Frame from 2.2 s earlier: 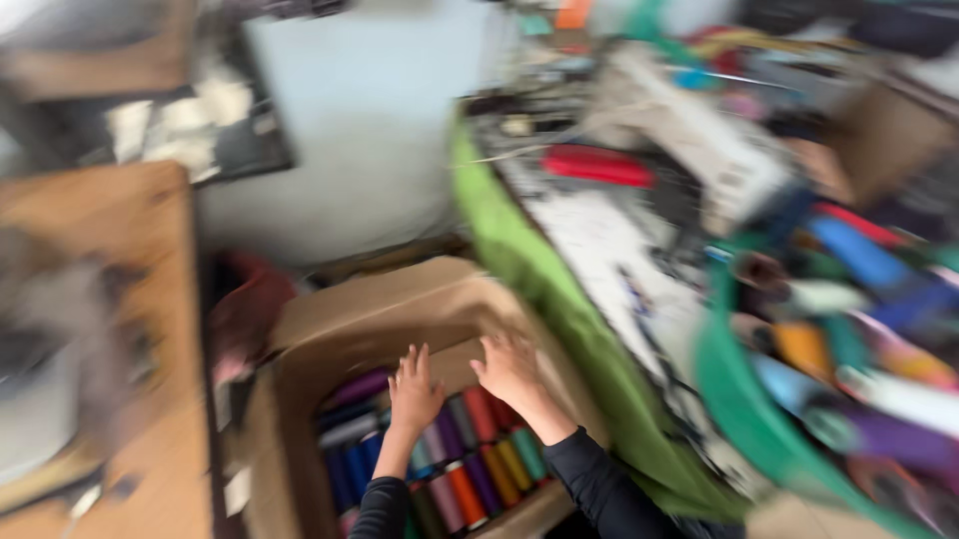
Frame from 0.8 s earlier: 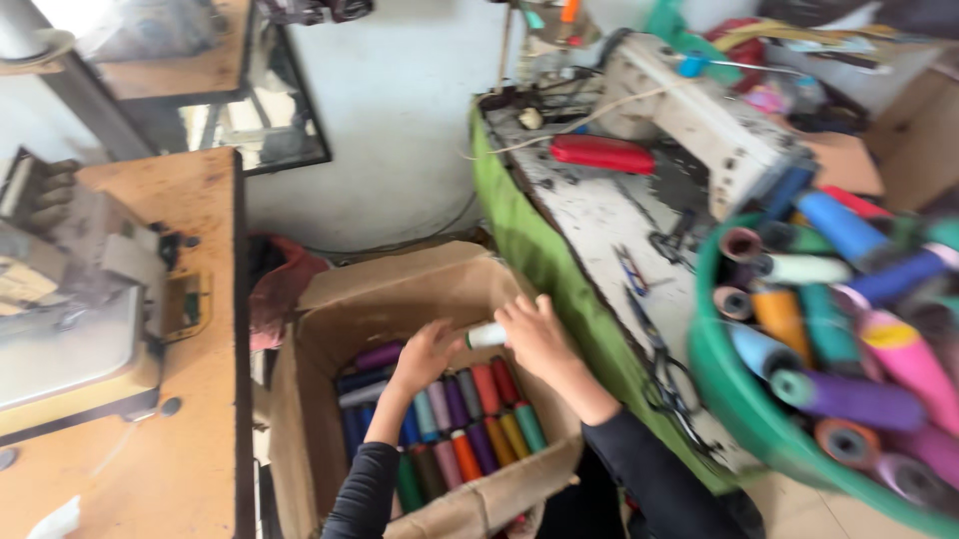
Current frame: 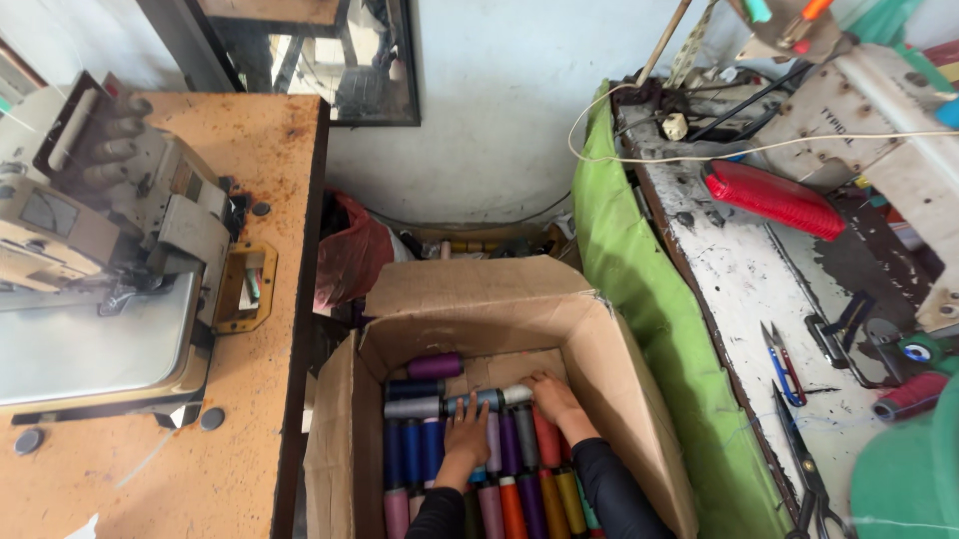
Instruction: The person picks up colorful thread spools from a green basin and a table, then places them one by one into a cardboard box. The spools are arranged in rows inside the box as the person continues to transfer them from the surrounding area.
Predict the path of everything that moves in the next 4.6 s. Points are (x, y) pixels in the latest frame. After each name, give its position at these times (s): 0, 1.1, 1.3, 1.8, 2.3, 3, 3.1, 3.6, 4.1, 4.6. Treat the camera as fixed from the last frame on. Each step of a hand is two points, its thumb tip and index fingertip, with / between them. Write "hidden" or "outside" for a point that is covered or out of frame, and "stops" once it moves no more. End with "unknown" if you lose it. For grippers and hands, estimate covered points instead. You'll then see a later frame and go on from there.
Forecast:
white thread spool: (518, 394) (539, 400) stops
purple thread spool with mint core: outside outside outside outside (771, 481) (460, 390) (460, 389) (436, 312) (512, 355) (470, 356)
left hand: (476, 448)/(486, 400) (559, 389)/(563, 348) (693, 424)/(710, 372) outside (631, 445)/(639, 400) (470, 390)/(451, 366) (470, 381)/(460, 367) (410, 334)/(423, 322) (478, 368)/(487, 346) (454, 378)/(445, 350)
right hand: (533, 399)/(517, 381) (593, 391)/(612, 361) (713, 429)/(753, 389) outside (740, 475)/(771, 435) (478, 397)/(454, 376) (470, 399)/(448, 371) (549, 371)/(548, 388) (498, 384)/(488, 359) (524, 386)/(531, 409)

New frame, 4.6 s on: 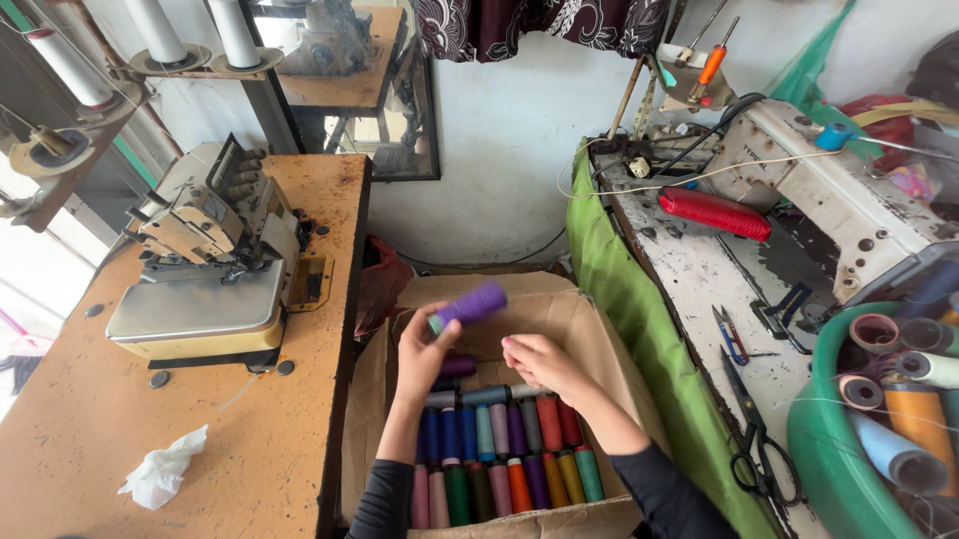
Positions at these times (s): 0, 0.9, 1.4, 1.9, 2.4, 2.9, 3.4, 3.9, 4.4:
purple thread spool with mint core: (470, 307) (491, 372) (481, 374) (492, 377) stops
dusty pink thread spool: outside outside outside outside outside outside outside (567, 331) (535, 364)
left hand: (459, 323)/(453, 307) (473, 375)/(474, 366) (458, 406)/(450, 371) (462, 412)/(445, 372) (659, 368)/(655, 317) (950, 466)/outside (844, 366)/(855, 338) (523, 337)/(513, 325) (493, 381)/(485, 356)
right hand: (512, 334)/(518, 353) (502, 380)/(505, 348) (489, 378)/(488, 359) (480, 389)/(491, 358) (686, 371)/(726, 338) outside outside (567, 336)/(588, 317) (538, 349)/(552, 335)

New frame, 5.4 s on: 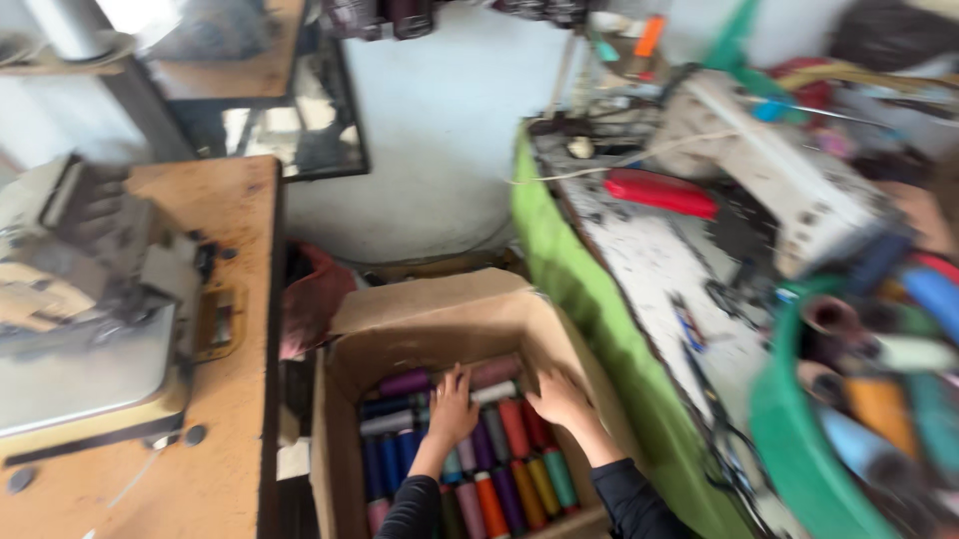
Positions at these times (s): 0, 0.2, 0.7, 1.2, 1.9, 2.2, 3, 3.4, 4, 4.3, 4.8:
bright pink thread spool with yellow core: outside outside outside outside (463, 359) (464, 362) (461, 371) (471, 364) stops
magenta thread spool with red core: outside outside outside outside hidden hidden hidden hidden hidden outside (902, 456)
left hand: (478, 403)/(467, 364) (552, 378)/(547, 336) (931, 476)/(941, 415) (866, 457)/(855, 383) (435, 407)/(417, 372) (436, 416)/(425, 379) (442, 426)/(429, 391) (468, 387)/(455, 352) (851, 450)/(877, 394) (938, 500)/outside (768, 374)/(758, 327)
right hand: (525, 395)/(539, 368) (584, 386)/(600, 347) outside (948, 447)/outside (465, 358)/(476, 333) (465, 355)/(480, 337) (474, 379)/(475, 351) (530, 381)/(541, 361) outside outside (840, 447)/(885, 414)

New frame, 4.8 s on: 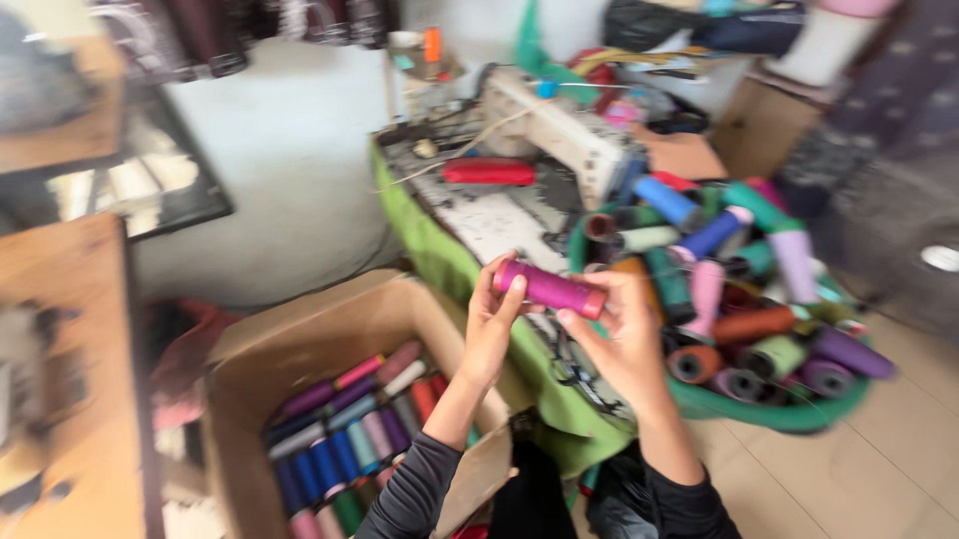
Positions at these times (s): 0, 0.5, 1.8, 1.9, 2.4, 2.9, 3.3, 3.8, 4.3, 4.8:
magenta thread spool with red core: (548, 290) (287, 359) (285, 537) stops
dark purple thread spool: (853, 355) (853, 355) (853, 355) (853, 355) (853, 355) (853, 355) (853, 355) (807, 338) (593, 287) (333, 387)
left hand: (519, 281)/(516, 252) (294, 372)/(285, 384) (241, 447)/(244, 422) (243, 446)/(245, 423) (244, 441)/(246, 419) (293, 391)/(280, 373) (574, 313)/(575, 285) (631, 330)/(655, 302) (534, 306)/(553, 294) (332, 385)/(324, 371)
right hand: (565, 315)/(585, 282) (437, 345)/(438, 319) outside/(305, 508) outside/(303, 503) (337, 417)/(323, 407) (435, 322)/(441, 285) (733, 333)/(756, 304) (797, 363)/(806, 325) (598, 330)/(597, 302) (344, 413)/(344, 392)

